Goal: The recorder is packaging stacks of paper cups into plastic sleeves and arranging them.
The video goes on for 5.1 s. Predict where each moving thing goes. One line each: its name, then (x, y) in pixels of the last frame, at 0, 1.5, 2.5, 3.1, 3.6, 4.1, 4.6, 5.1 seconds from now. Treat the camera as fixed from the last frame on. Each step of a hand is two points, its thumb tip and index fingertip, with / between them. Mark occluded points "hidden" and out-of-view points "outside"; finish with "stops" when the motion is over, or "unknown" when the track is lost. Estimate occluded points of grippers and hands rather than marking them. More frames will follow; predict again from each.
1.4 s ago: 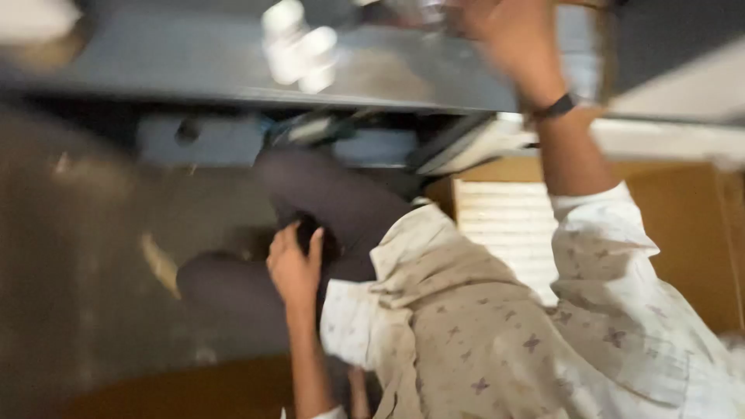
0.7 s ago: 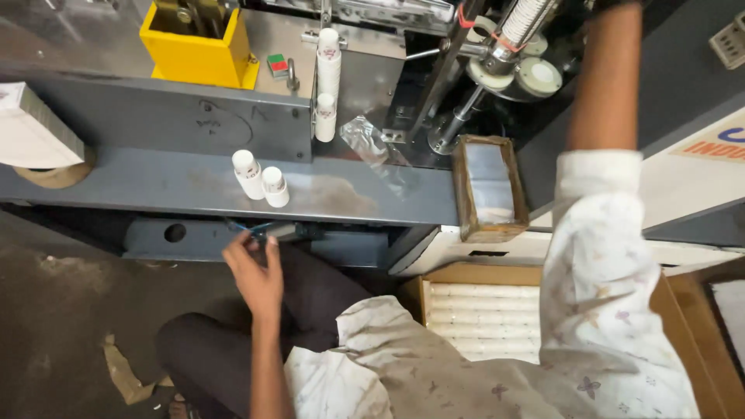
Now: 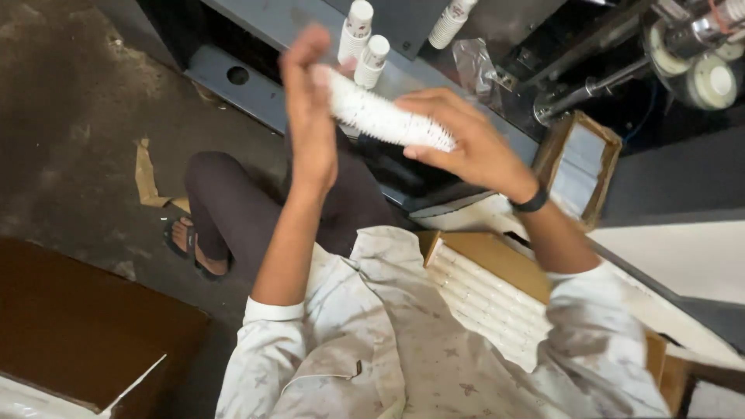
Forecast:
stack of white paper cups: (378, 113) (394, 46) (378, 48) stops
stack of white paper cups: outside outside outside outside outside outside (433, 34) (386, 60)
left hand: (323, 75)/(318, 47) (403, 82)/(371, 53) (395, 76)/(380, 63) (416, 81)/(409, 72) (419, 85)/(413, 78) (425, 94)/(418, 87) (411, 93)/(387, 72) (414, 95)/(387, 70)
right hand: (407, 158)/(402, 106) (409, 60)/(435, 26) (468, 36)/(507, 11) (446, 14)/outside (441, 54)/(448, 36) outside (430, 38)/(452, 12) (422, 69)/(445, 39)

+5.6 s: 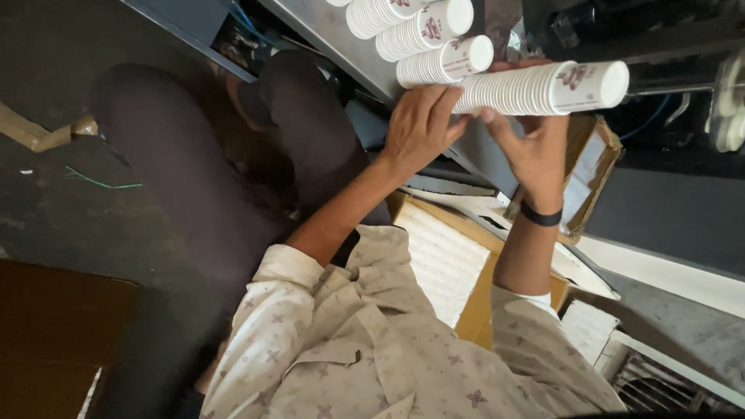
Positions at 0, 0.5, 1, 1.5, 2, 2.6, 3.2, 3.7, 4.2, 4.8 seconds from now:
stack of white paper cups: (495, 93) (463, 69) stops
stack of white paper cups: hidden (537, 123) (485, 125) (465, 86) stops
stack of white paper cups: hidden hidden (602, 102) (485, 112) (485, 112) (485, 112) (498, 113) (450, 169) (404, 224) (494, 282)
clear plastic sleeve: hidden hidden hidden (524, 70) (395, 203) (325, 163) (487, 91) (382, 193) (365, 217) (526, 282)
left hand: (467, 116)/(456, 87) (489, 149)/(472, 115) (480, 145)/(463, 117) (464, 138)/(459, 122) (399, 185)/(385, 190) (335, 181)/(320, 184) (502, 159)/(519, 146) (424, 188)/(427, 171) (433, 200)/(432, 180) (462, 250)/(474, 225)
right hand: (481, 112)/(514, 73) (519, 135)/(559, 102) (554, 105)/(610, 82) (503, 58)/(510, 55) (414, 188)/(420, 185) (354, 224)/(352, 218) (550, 116)/(566, 110) (403, 238)/(408, 223) (458, 218)/(454, 188) (588, 182)/(598, 186)

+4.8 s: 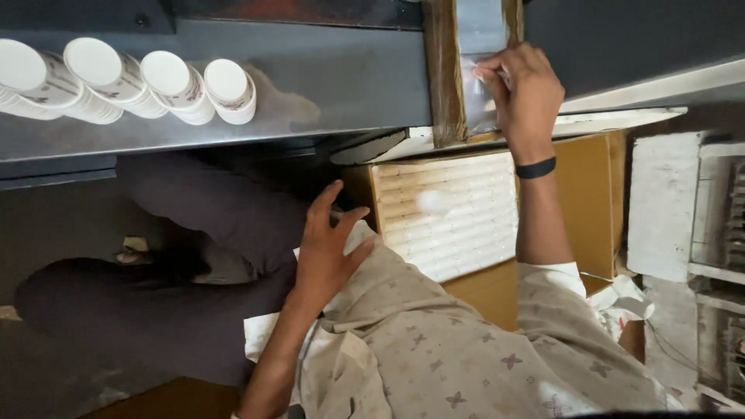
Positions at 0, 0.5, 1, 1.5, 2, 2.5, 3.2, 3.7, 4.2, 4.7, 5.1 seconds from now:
stack of white paper cups: (231, 91) (231, 91) (231, 91) (231, 91) (231, 91) (254, 125) (271, 257) (364, 222) hidden hidden hidden
clear plastic sleeve: (481, 81) (426, 73) (264, 175) (152, 254) (204, 226) (246, 121) (271, 252) (364, 222) hidden hidden hidden
clear plastic sleeve: hidden hidden hidden hidden hidden hidden hidden (486, 90) (346, 141) (258, 184) (215, 261)
left hand: (372, 238)/(364, 209) (359, 179)/(315, 130) (242, 229)/(248, 225) (188, 268)/(175, 283) (250, 215)/(239, 225) (246, 192)/(241, 174) (268, 232)/(251, 206) (325, 243)/(315, 202) (343, 169)/(281, 119) (264, 206)/(263, 205) (197, 264)/(215, 269)
right hand: (475, 69)/(488, 64) (424, 49)/(426, 35) (295, 128)/(308, 102) (228, 266)/(245, 249) (267, 216)/(278, 203) (286, 148)/(282, 135) (269, 249)/(268, 229) (483, 90)/(492, 83) (366, 119)/(340, 111) (262, 198)/(239, 165) (234, 274)/(229, 245)

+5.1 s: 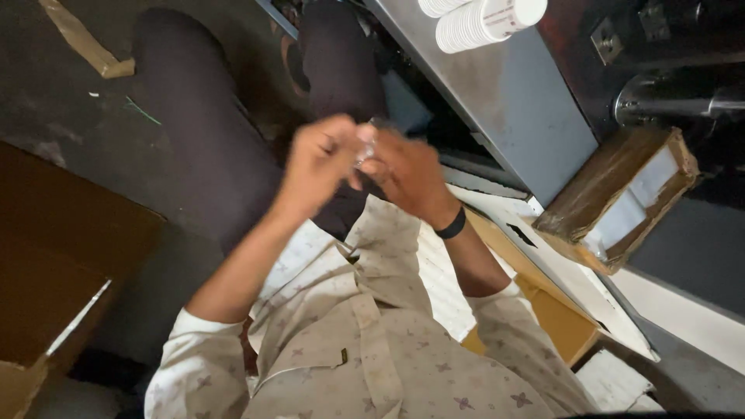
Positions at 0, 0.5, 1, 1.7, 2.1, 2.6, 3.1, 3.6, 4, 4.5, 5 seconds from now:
stack of white paper cups: (442, 5) (442, 5) (442, 5) (442, 5) (442, 5) (442, 5) (442, 5) (442, 5) (442, 5) outside (457, 12)
stack of white paper cups: (489, 22) (489, 22) (489, 22) (480, 68) (424, 165) hidden hidden hidden hidden hidden hidden
clear plastic sleeve: (367, 147) (384, 139) (382, 131) (502, 49) (426, 166) hidden hidden hidden hidden hidden hidden
clear plastic sleeve: hidden hidden hidden hidden hidden (447, 158) (348, 112) (380, 79) (374, 79) outside (460, 4)
left hand: (361, 137)/(364, 152) (375, 159)/(360, 157) (398, 145)/(386, 145) (415, 113)/(444, 88) (406, 144)/(419, 130) (389, 159)/(396, 160) (276, 80)/(290, 110) (378, 131)/(366, 120) (399, 117)/(391, 108) (462, 27)/(488, 4) (398, 68)/(420, 39)
right hand: (364, 170)/(380, 146) (388, 181)/(408, 168) (393, 161)/(401, 156) (455, 122)/(461, 110) (402, 150)/(409, 139) (431, 175)/(458, 116) (423, 135)/(434, 123) (388, 181)/(387, 169) (404, 130)/(417, 121) (490, 4)/outside (440, 86)/(441, 72)

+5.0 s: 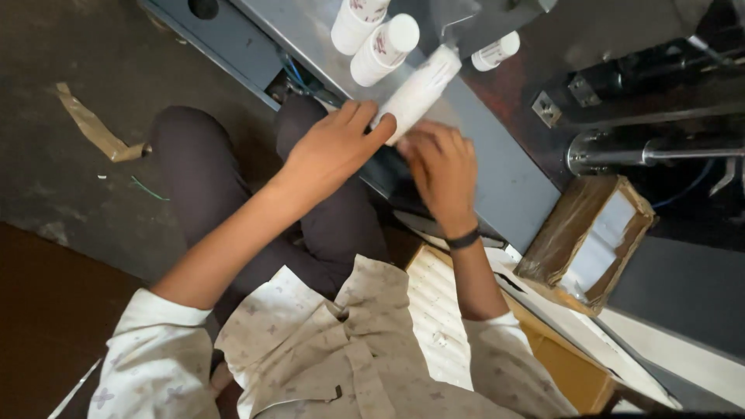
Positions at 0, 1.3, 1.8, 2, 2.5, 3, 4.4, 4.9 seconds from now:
stack of white paper cups: (417, 93) (340, 183) (488, 315) stops
clear plastic sleeve: (424, 84) (317, 169) (506, 345) (506, 345) (506, 345) (506, 345) hidden hidden
long stack of white paper cups: hidden hidden hidden hidden outside (534, 136) (522, 58) (539, 101)
left hand: (367, 143)/(382, 120) (287, 175)/(311, 169) (374, 200)/(362, 206) (409, 198)/(392, 205) (648, 288)/(730, 141) (359, 129)/(371, 74) (406, 109)/(373, 75) (442, 142)/(407, 107)
right hand: (407, 153)/(406, 143) outside unknown

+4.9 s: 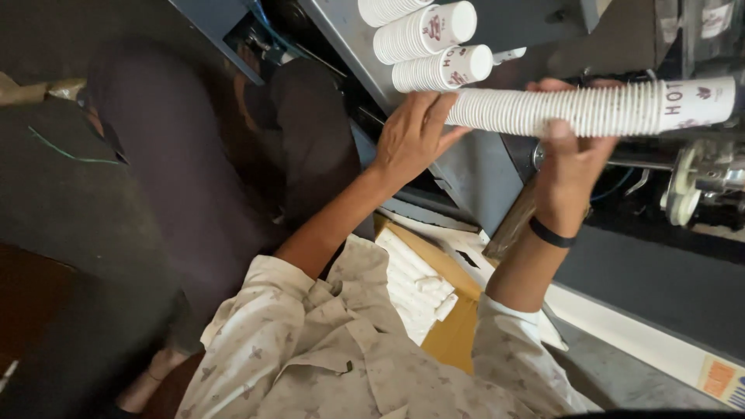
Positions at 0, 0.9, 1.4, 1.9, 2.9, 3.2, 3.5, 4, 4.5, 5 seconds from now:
short stack of white paper cups: (509, 55) (509, 55) (509, 55) (509, 55) hidden hidden hidden (521, 113) (528, 113) (528, 113)
long stack of white paper cups: (588, 111) (620, 108) (622, 140) (550, 141) (534, 129) (484, 152) (483, 151) (479, 146) stops
left hand: (470, 132)/(453, 94) (464, 125)/(452, 96) (477, 152)/(459, 115) (466, 149)/(463, 119) (451, 145)/(451, 124) (448, 145)/(452, 125) (448, 145)/(452, 126) (461, 164)/(454, 130) (459, 163)/(451, 132) (459, 158)/(454, 133)
right hand: (551, 121)/(598, 80) (520, 119)/(572, 87) (537, 149)/(592, 116) (495, 151)/(552, 123) (505, 135)/(557, 121) (469, 162)/(503, 139) (487, 164)/(525, 142) (523, 121)/(546, 114) (575, 235)/(583, 229) (576, 237)/(590, 232)

